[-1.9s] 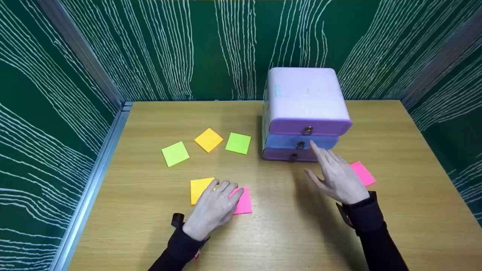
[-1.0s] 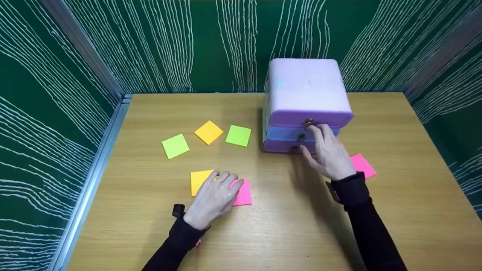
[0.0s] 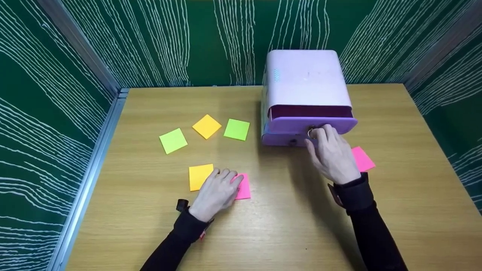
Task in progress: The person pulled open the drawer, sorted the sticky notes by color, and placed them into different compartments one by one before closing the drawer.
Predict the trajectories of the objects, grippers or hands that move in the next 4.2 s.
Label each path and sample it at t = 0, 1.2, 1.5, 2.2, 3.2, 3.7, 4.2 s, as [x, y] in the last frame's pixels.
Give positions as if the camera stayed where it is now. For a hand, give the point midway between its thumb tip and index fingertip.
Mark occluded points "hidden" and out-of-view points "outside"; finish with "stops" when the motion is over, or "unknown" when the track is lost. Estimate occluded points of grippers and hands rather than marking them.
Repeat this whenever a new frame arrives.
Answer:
purple drawer: [311, 123] [313, 136] [313, 138] [315, 140] [313, 144] [314, 144] [314, 139]
pink sticky note pad: [241, 187] [240, 192] [240, 177] [287, 121] [301, 133] [299, 132] [295, 126]
left hand: [248, 180] [251, 188] [251, 174] [298, 120] [312, 128] [311, 128] [292, 118]
right hand: [320, 137] [323, 156] [323, 158] [322, 161] [321, 162] [321, 162] [321, 156]

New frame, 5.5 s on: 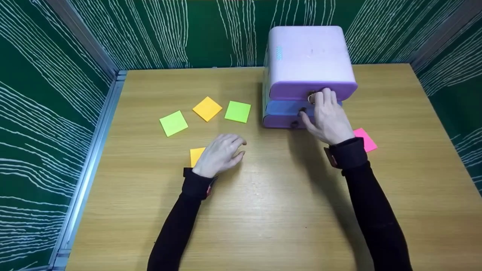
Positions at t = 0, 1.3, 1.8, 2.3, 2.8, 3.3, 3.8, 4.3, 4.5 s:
pink sticky note pad: [364, 140] [364, 140] [364, 140] [354, 142] [357, 140] [355, 140] [347, 140] [339, 128] [338, 123]
left hand: [253, 147] [255, 151] [255, 152] [257, 156] [259, 158] [259, 159] [259, 159] [272, 155] [284, 138]
right hand: [318, 105] [319, 106] [329, 115] [359, 137] [365, 140] [362, 141] [355, 141] [348, 132] [347, 126]

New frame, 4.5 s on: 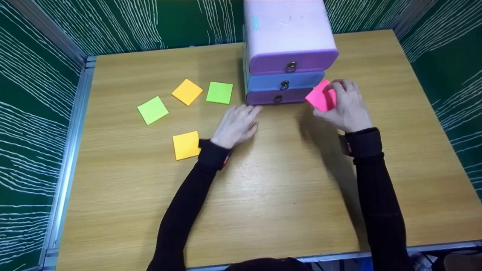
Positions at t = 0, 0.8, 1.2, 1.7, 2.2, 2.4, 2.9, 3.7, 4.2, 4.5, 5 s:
purple drawer: [293, 62] [293, 63] [295, 73] [296, 89] [298, 96] [298, 98] [298, 99] [298, 102] [299, 101] [296, 88] [295, 67]
pink sticky note pad: [322, 96] [324, 91] [331, 91] [322, 73] [301, 66] [299, 71] [295, 75] [296, 82] [296, 76] [296, 76] hidden
left hand: [268, 116] [297, 81] [301, 89] [305, 107] [307, 114] [307, 116] [307, 117] [309, 118] [309, 116] [306, 104] [302, 81]
right hand: [331, 99] [335, 94] [340, 96] [333, 80] [316, 76] [315, 80] [309, 85] [312, 76] [317, 82] [325, 83] [333, 94]

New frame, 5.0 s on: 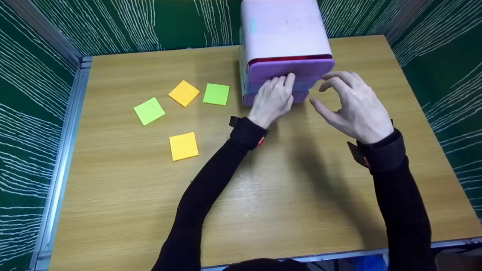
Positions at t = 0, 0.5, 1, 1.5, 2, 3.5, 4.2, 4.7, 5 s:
left hand: [298, 83] [296, 76] [280, 100] [263, 128] [253, 134] [240, 125] [227, 95] [228, 96] [230, 100]
right hand: [328, 96] [331, 108] [322, 120] [313, 128] [306, 134] [306, 130] [300, 131] stops

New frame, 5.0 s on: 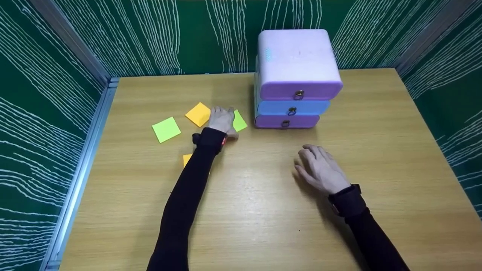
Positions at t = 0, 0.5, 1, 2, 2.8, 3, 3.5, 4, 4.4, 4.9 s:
blue drawer: [293, 108] [293, 108] [293, 108] [293, 108] [294, 107] [294, 107] [293, 109] [296, 121] [297, 127] [297, 133]
green sticky note pad: [237, 121] [241, 131] [261, 148] [287, 158] [313, 152] [313, 151] [319, 150] [330, 148] [325, 135] [301, 115]
left hand: [243, 123] [248, 129] [266, 149] [293, 157] [297, 124] [297, 124] [298, 125] [302, 140] [305, 148] [306, 154]
right hand: [308, 159] [305, 158] [295, 153] [292, 162] [318, 155] [318, 154] [324, 153] [334, 151] [330, 139] [306, 118]

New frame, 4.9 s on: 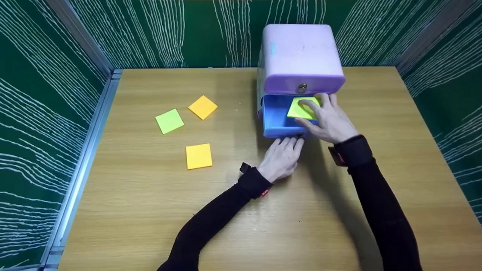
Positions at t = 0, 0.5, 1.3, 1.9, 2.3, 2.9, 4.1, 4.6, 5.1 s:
green sticky note pad: [169, 121] [169, 121] [169, 121] [173, 119] [176, 121] [182, 123] [286, 114] [290, 116] [283, 119]
left hand: [307, 147] [294, 154] [215, 131] [183, 118] [186, 120] [193, 119] [297, 114] [302, 115] [293, 117]
right hand: [309, 111] [305, 111] [311, 123] [316, 147] [315, 147] [312, 148] [304, 151] stops

